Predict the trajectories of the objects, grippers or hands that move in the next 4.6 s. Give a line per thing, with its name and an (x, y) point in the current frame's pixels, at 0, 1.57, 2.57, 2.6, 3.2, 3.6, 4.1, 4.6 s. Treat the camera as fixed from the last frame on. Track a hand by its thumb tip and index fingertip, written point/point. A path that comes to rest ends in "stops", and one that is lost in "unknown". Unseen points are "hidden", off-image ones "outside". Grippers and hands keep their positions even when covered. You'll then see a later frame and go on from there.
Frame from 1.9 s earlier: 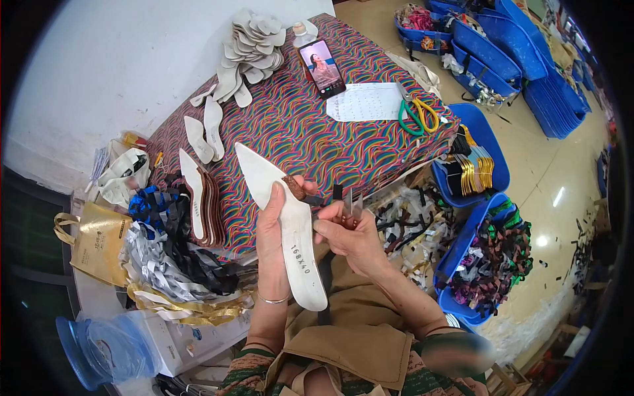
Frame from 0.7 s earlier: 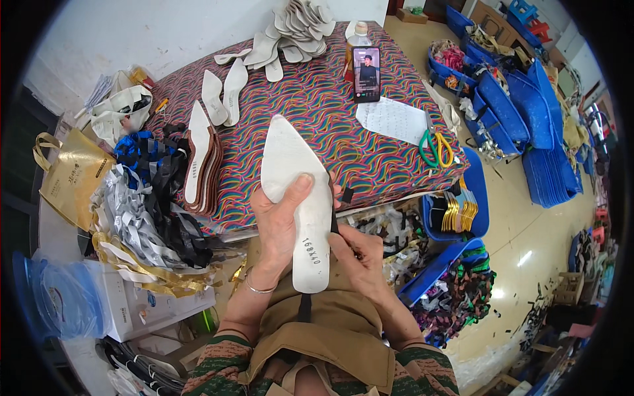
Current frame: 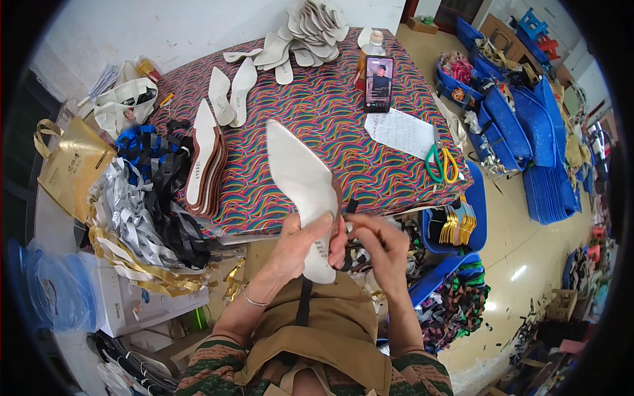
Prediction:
white insole with brown edge trim: (311, 198) (260, 189) (310, 251) (309, 251) (312, 246) (323, 253) (312, 250) (316, 236)
brown trim strip with dark backing: (343, 222) (330, 258) (350, 251) (350, 250) (374, 236) (347, 243) (332, 260) (347, 241)
small thread snips: hidden hidden hidden hidden (427, 218) (388, 254) (362, 264) (359, 245)
left hand: (330, 215)/(341, 227) (273, 174)/(283, 177) (317, 265)/(315, 245) (314, 266)/(311, 249) (316, 261)/(306, 248) (338, 231)/(346, 220) (315, 203)/(332, 204) (334, 237)/(343, 218)
right hand: (353, 239)/(353, 225) (332, 269)/(333, 258) (352, 258)/(345, 244) (355, 261)/(347, 245) (395, 228)/(400, 220) (350, 247)/(352, 243) (331, 264)/(331, 259) (335, 241)/(339, 237)

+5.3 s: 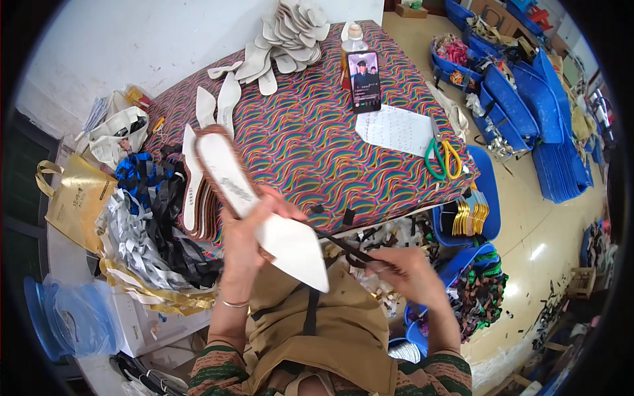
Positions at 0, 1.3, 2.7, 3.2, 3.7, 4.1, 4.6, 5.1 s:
white insole with brown edge trim: (260, 213) (258, 220) (285, 222) (303, 240) (315, 250) (309, 243) (321, 236) (312, 259)
brown trim strip with dark backing: (357, 253) (333, 171) stops
small thread snips: (388, 267) (302, 213) (345, 233) (350, 219) (355, 204) hidden hidden hidden
left hand: (270, 196)/(275, 195) (246, 199)/(251, 197) (302, 217)/(298, 192) (320, 240)/(323, 240) (328, 255)/(331, 253) (324, 247)/(327, 247) (301, 217)/(349, 229) (300, 230)/(332, 247)
right hand: (376, 274)/(371, 253) (310, 216)/(300, 220) (323, 236)/(336, 242) (347, 211)/(348, 234) (331, 201)/(328, 199) (323, 228)/(323, 232) (339, 181)/(338, 183) (328, 206)/(332, 217)

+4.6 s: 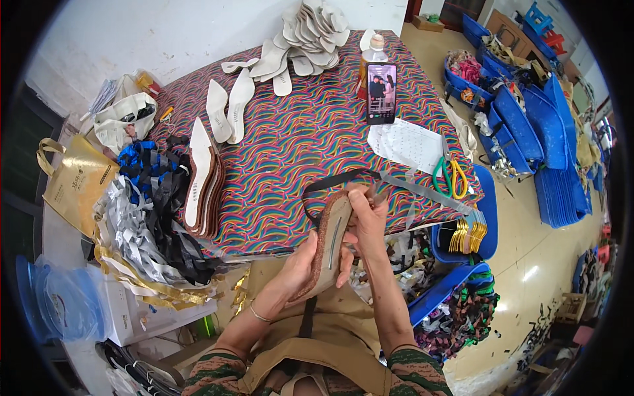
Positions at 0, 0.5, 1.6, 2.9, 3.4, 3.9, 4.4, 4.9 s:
white insole with brown edge trim: (327, 246) (315, 268) (193, 166) (199, 175) (188, 181) stops
small thread snips: hidden hidden (242, 156) (234, 164) (230, 170) (230, 171) (227, 171) (226, 173)
left hand: (308, 225)/(355, 241) (307, 238)/(336, 258) (213, 194)/(192, 183) (213, 200)/(199, 186) (208, 210)/(199, 188) stops
right hand: (350, 193)/(348, 195) (337, 216)/(340, 228) (229, 162)/(233, 155) (221, 179)/(224, 159) (214, 190)/(218, 166) (215, 191)/(218, 167) (210, 190)/(219, 164) (206, 193)/(218, 165)

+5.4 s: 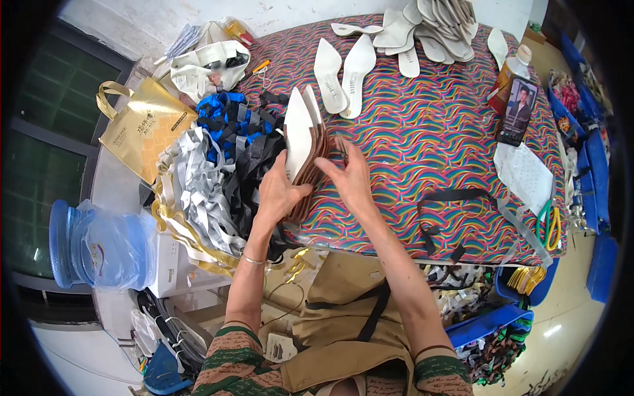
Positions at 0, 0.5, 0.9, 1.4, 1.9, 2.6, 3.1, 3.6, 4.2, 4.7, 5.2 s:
white insole with brown edge trim: (297, 144) (300, 148) (305, 148) (303, 152) (300, 154) (299, 150) (303, 151) (307, 157) (312, 152) (311, 149) (298, 167)
small thread snips: (343, 151) (391, 90) (417, 72) (452, 40) (480, 16) hidden hidden (376, 28) (375, 13) (390, 40) (402, 66)
stack of brown-edged insoles: (314, 153) (315, 153) (321, 149) (318, 151) (316, 154) (316, 152) (320, 153) (324, 155) (330, 149) (329, 148) (313, 171)
large pile of white insoles: (446, 28) (446, 28) (446, 28) (446, 28) (440, 9) outside (447, 14) stops
white insole with grey patch: (356, 30) (356, 30) (356, 30) (356, 30) (356, 30) (356, 30) (356, 30) (357, 28) (369, 12) (390, 159) (387, 161)
left hand: (309, 187)/(288, 154) (315, 189)/(284, 152) (321, 184)/(283, 147) (317, 184)/(283, 146) (315, 186)/(281, 148) (314, 184)/(283, 146) (316, 184)/(285, 146) (319, 187)/(284, 146) (320, 185)/(286, 146) (324, 182)/(284, 143) (379, 35)/(371, 29)
right hand: (321, 159)/(340, 143) (381, 96)/(381, 97) (415, 72)/(416, 74) (429, 9)/(431, 7) (466, 14)/(470, 19) (448, 14)/(460, 10) (474, 19)/(479, 20) (375, 30)/(382, 27) (380, 18)/(382, 13) (380, 219)/(378, 196) (404, 68)/(402, 54)

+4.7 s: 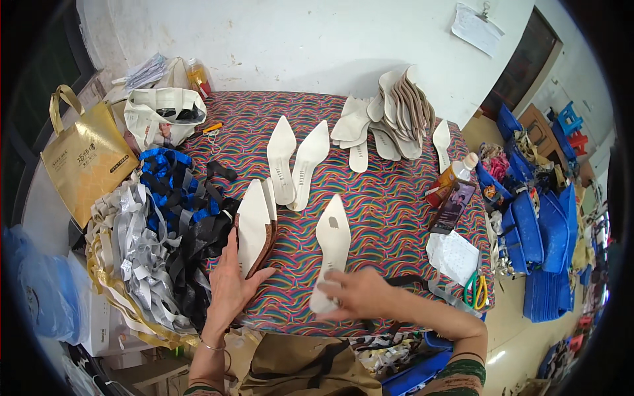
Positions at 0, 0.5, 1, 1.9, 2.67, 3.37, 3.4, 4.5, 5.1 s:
white insole with brown edge trim: (253, 233) (254, 260) stops
small thread snips: (346, 134) (350, 158) (346, 162) hidden (369, 168) (404, 211) (404, 216) hidden hidden
stack of brown-edged insoles: (269, 233) (257, 252) stops
small bunch of white insoles: (353, 126) (355, 124) (348, 126) (342, 108) (318, 86) (381, 144) (381, 141) (368, 209) (339, 259)
plain white pointed insole: hidden hidden hidden hidden (291, 78) (352, 88) (350, 93) (336, 198) (356, 246)
left hand: (270, 273)/(233, 230) (344, 135)/(337, 126) (333, 129)/(331, 132) (326, 98)/(326, 99) (319, 34)/(318, 29) (418, 107)/(401, 34) (410, 122)/(386, 43) (383, 258)/(369, 215) (377, 297)/(360, 254)
right hand: (326, 308)/(324, 289) (351, 160)/(353, 146) (345, 166)/(348, 148) (342, 169)/(344, 144) (358, 164)/(378, 145) (384, 205)/(392, 194) (386, 209)/(394, 197) (362, 287)/(391, 259) (386, 281)/(383, 272)

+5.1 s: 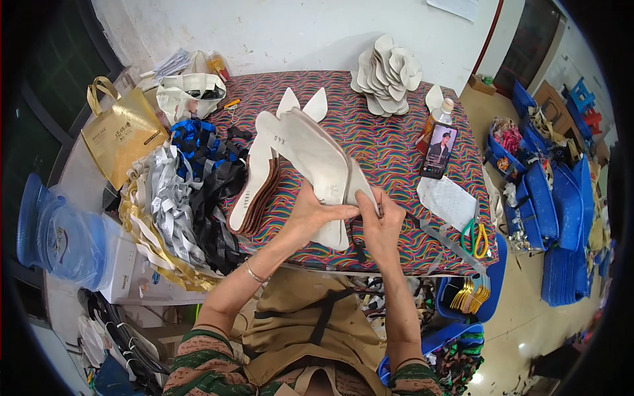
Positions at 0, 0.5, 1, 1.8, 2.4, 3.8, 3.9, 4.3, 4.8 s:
brown trim strip with dark backing: (411, 220) (411, 220) (411, 220) (411, 220) (394, 201) (326, 284) (319, 293) (388, 282) (372, 286)
small thread snips: hidden (461, 198) (431, 153) (372, 150) (391, 215) hidden hidden (422, 297) (406, 261)
small bunch of white insoles: (319, 168) (292, 157) (298, 206) (309, 98) (318, 110) stops
plain white pointed insole: (332, 158) (396, 200) (400, 213) (345, 195) stops
left hand: (354, 204)/(339, 169) (308, 204)/(300, 161) (312, 235)/(307, 209) (326, 122)/(301, 94) (342, 155)/(346, 161) (257, 179)/(263, 163) (275, 185)/(279, 166) (374, 274)/(382, 247) (362, 282)/(378, 282)
right hand: (363, 193)/(362, 188) (437, 188)/(437, 190) (407, 158)/(413, 165) (361, 150)/(367, 153) (390, 218)/(394, 206) (393, 373)/(397, 376) (394, 392)/(396, 392) (406, 294)/(399, 290) (385, 274)/(382, 261)

